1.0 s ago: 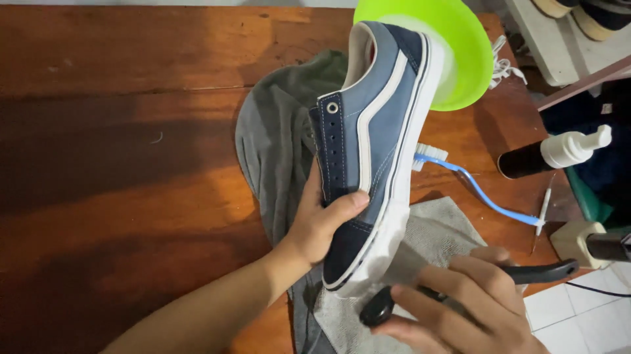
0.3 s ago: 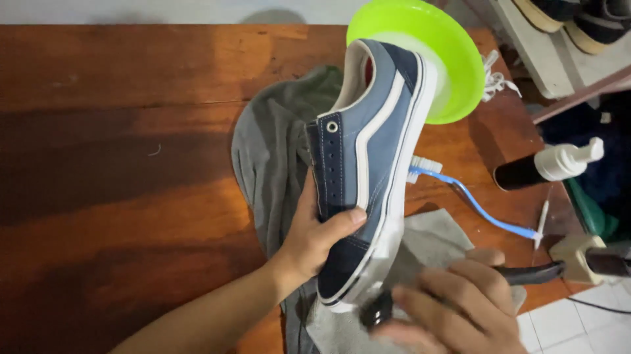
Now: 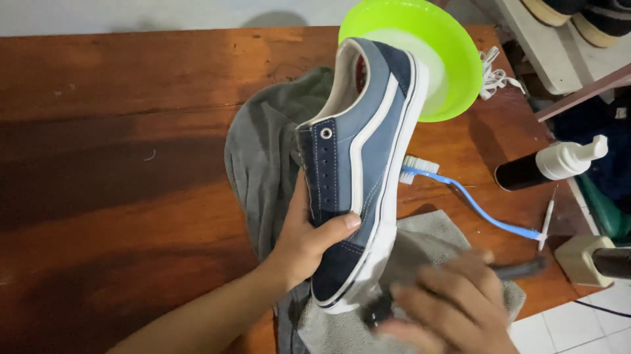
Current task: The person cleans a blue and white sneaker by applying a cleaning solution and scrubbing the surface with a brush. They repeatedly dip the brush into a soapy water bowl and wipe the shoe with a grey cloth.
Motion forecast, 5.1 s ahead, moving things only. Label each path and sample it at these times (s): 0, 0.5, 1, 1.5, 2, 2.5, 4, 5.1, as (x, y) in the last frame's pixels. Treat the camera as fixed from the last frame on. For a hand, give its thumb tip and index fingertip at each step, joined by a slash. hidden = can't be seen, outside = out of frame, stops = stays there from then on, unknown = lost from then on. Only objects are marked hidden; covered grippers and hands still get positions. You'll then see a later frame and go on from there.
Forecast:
black-handled scrub brush: (454, 285) (480, 260) (480, 231) (477, 249) (459, 268) (441, 289) (487, 222) (471, 233)
right hand: (391, 321)/(411, 284) (403, 294)/(423, 261) (395, 279)/(417, 245) (381, 285)/(404, 257) (371, 302)/(394, 273) (375, 312)/(390, 282) (403, 258)/(429, 230) (408, 258)/(429, 234)

